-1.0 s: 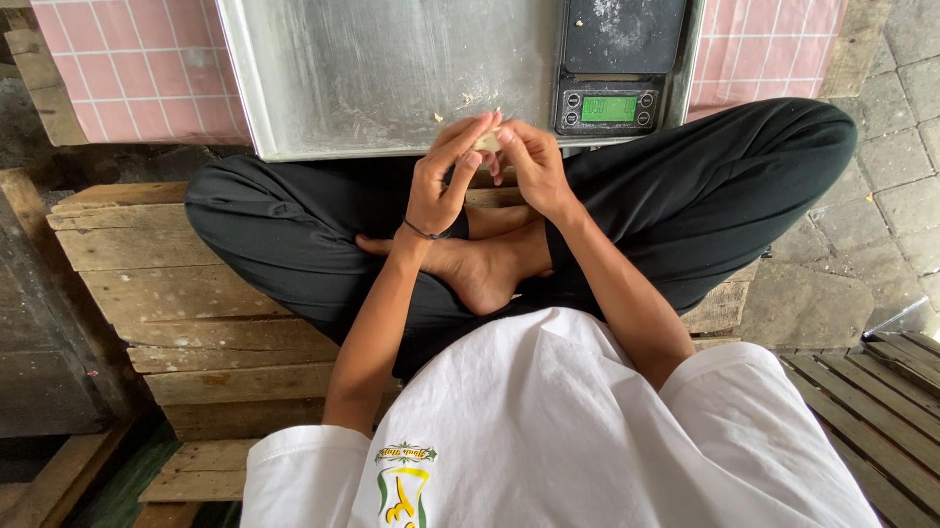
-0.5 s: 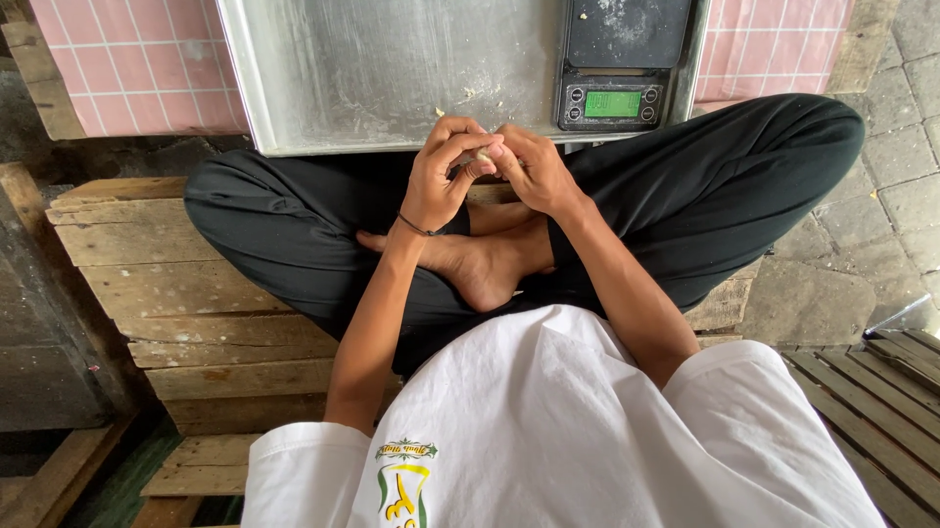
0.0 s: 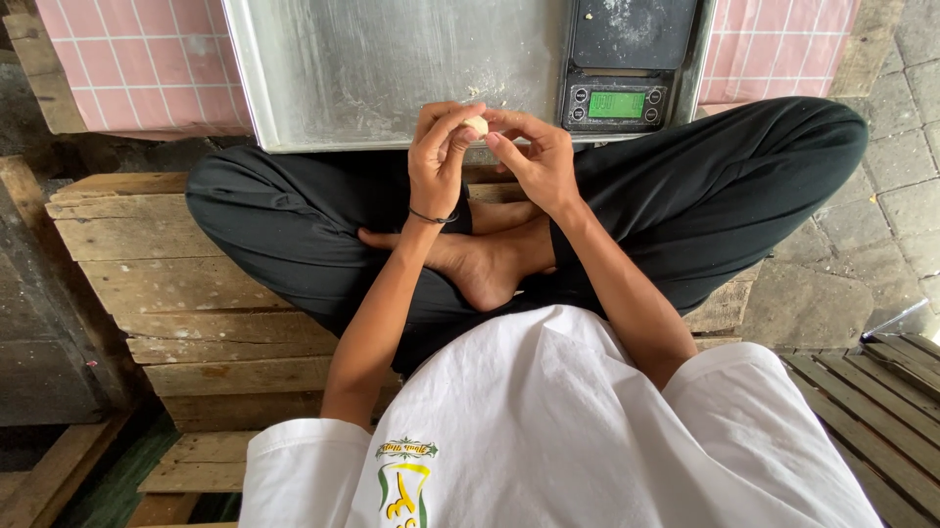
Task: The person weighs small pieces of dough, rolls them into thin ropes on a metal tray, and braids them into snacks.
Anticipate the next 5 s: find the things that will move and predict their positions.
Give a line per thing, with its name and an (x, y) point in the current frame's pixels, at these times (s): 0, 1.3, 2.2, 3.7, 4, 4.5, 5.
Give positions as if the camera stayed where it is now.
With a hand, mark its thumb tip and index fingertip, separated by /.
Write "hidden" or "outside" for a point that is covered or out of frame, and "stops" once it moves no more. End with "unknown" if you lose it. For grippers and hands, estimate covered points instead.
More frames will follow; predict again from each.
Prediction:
left hand: (470, 126)/(480, 106) (477, 142)/(476, 131) (483, 148)/(493, 129) (484, 143)/(480, 121) (479, 138)/(478, 140) (479, 141)/(475, 130) (483, 140)/(482, 116)
right hand: (486, 134)/(483, 120) (492, 145)/(484, 127) (492, 141)/(482, 120) (487, 139)/(487, 124) (489, 143)/(484, 125) (489, 145)/(491, 112) (490, 139)/(489, 138)

